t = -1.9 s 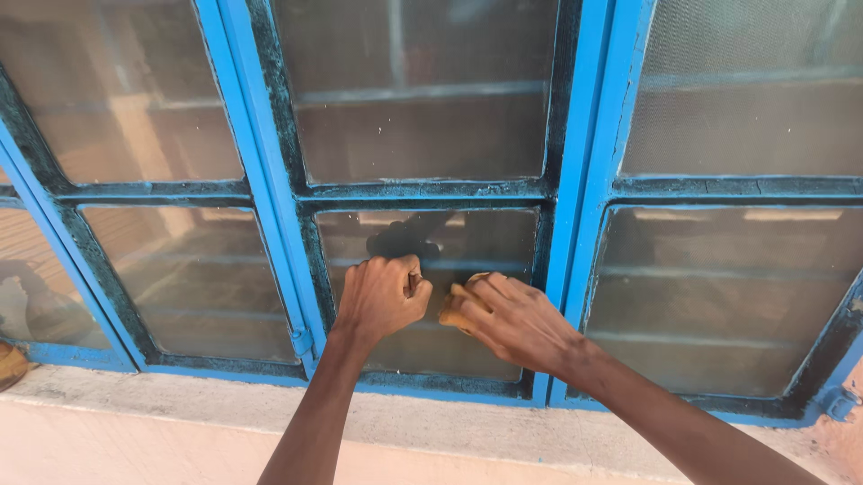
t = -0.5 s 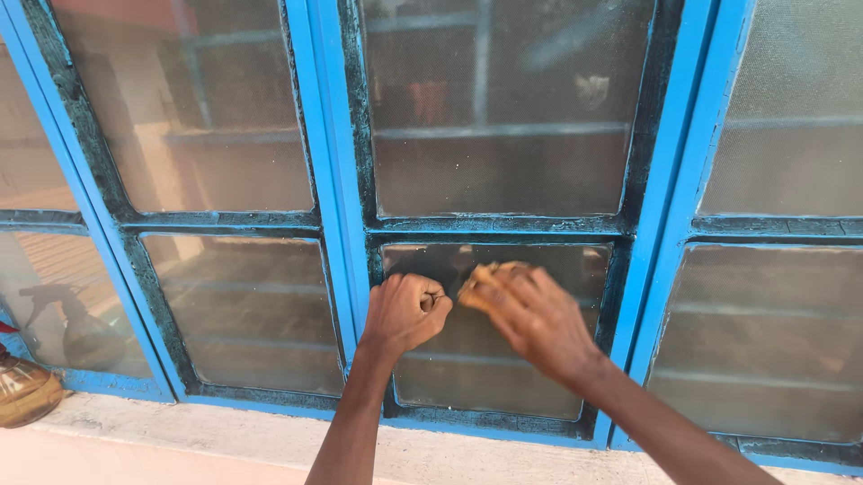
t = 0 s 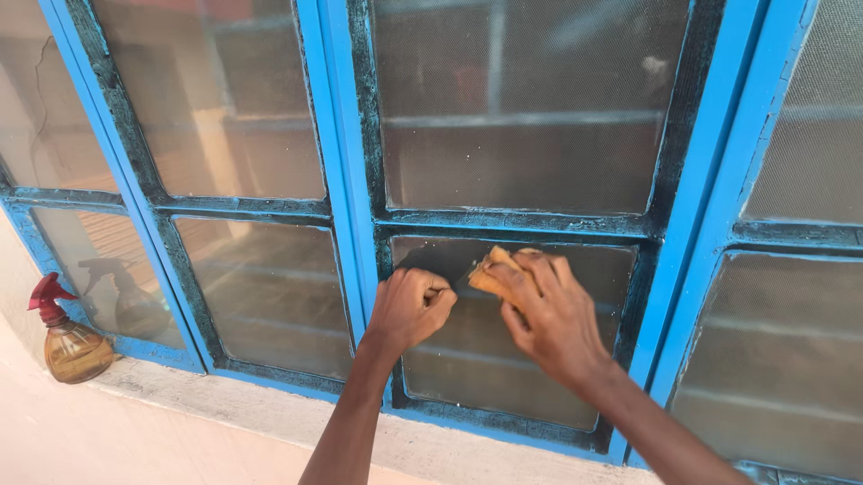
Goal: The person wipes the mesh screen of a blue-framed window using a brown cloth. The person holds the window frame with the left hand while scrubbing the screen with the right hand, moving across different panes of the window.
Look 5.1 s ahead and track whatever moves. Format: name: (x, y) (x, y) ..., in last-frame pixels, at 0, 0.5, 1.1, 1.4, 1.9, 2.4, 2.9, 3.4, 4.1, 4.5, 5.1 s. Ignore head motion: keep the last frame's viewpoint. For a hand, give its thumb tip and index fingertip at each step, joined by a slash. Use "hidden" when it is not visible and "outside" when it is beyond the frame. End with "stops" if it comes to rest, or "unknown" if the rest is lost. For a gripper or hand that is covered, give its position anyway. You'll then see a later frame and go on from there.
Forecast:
brown cloth: (498, 275) (473, 331) (429, 344) (346, 296) (349, 302) (331, 302) (337, 265) (324, 273) (213, 235) (202, 248) (235, 283)
left hand: (444, 298)/(441, 313) (426, 319)/(419, 328) (397, 329)/(391, 330) (319, 272)/(314, 278) (289, 285)/(284, 288) (278, 293)/(273, 292) (269, 286)/(263, 285) (216, 249)/(211, 253) (180, 245)/(179, 245) (179, 243)/(180, 246) (188, 243)/(187, 244)
right hand: (505, 303)/(498, 265) (474, 348)/(470, 317) (418, 347)/(426, 324) (346, 309)/(344, 283) (347, 311)/(347, 285) (331, 306)/(330, 286) (338, 273)/(332, 250) (329, 288)/(315, 259) (223, 252)/(209, 225) (209, 268)/(198, 241) (246, 303)/(224, 279)

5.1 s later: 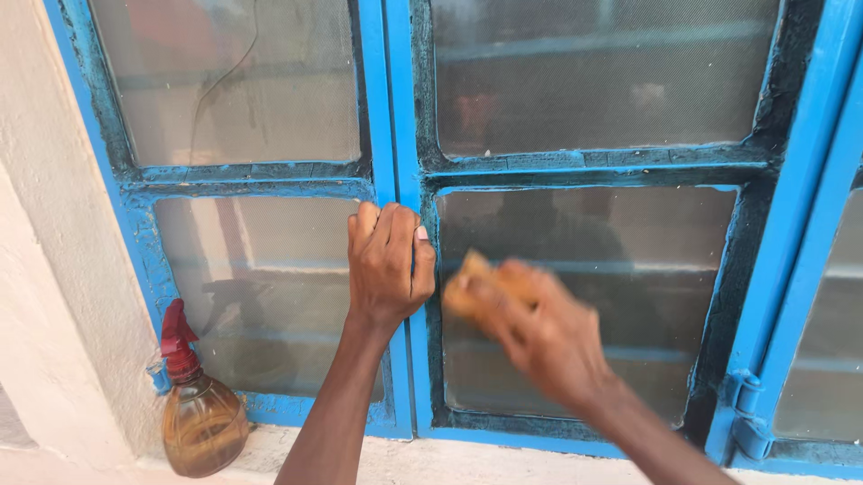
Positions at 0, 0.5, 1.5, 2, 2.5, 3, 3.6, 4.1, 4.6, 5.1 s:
brown cloth: (480, 292) (478, 210) (645, 224) (552, 240) (534, 352) (618, 399) (626, 395) (659, 385) (695, 399) (689, 401)
left hand: (420, 235)/(418, 236) (422, 233)/(416, 232) (414, 234)/(405, 242) (424, 236)/(418, 249) (519, 296)/(513, 314) (523, 400)/(522, 433) (521, 394)/(520, 427) (510, 391)/(509, 424) (514, 395)/(513, 427) (514, 398)/(513, 432)
right hand: (489, 323)/(474, 286) (489, 244)/(477, 194) (628, 244)/(650, 197) (543, 261)/(564, 207) (521, 390)/(527, 334) (605, 418)/(620, 379) (608, 407)/(634, 370) (630, 397)/(662, 363) (659, 403)/(701, 377) (651, 408)/(677, 378)

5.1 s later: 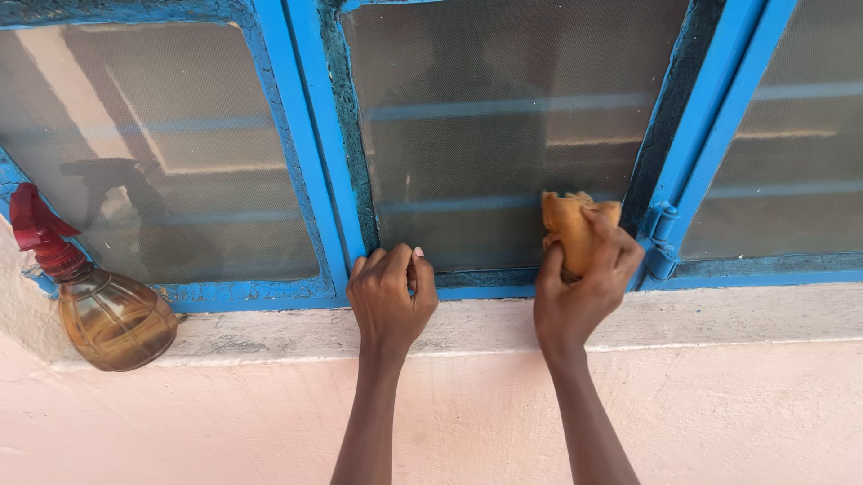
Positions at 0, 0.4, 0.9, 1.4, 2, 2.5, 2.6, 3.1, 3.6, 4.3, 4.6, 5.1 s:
brown cloth: (578, 230) (466, 270) (479, 271) (483, 246) (497, 238) (513, 235) (473, 252) (495, 240) (503, 234) (524, 232) (503, 240) (521, 237)
right hand: (545, 242)/(569, 210) (474, 291)/(464, 253) (488, 287)/(474, 265) (489, 271)/(490, 220) (506, 264)/(510, 213) (517, 260)/(522, 215) (490, 275)/(481, 230) (505, 263)/(510, 217) (510, 258)/(518, 212) (522, 253)/(537, 214) (510, 260)/(522, 218) (521, 254)/(536, 214)

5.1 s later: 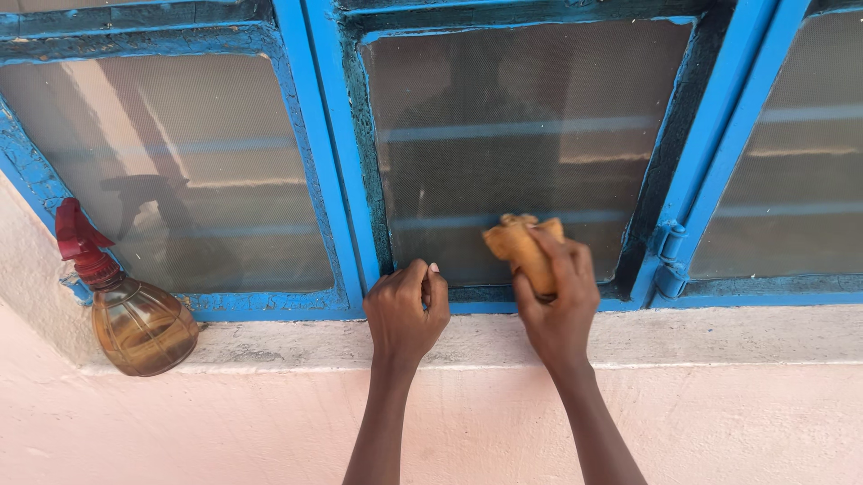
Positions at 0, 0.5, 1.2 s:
brown cloth: (527, 251) (511, 253) (503, 252)
right hand: (527, 268)/(541, 229) (515, 270)/(525, 231) (506, 275)/(516, 234)

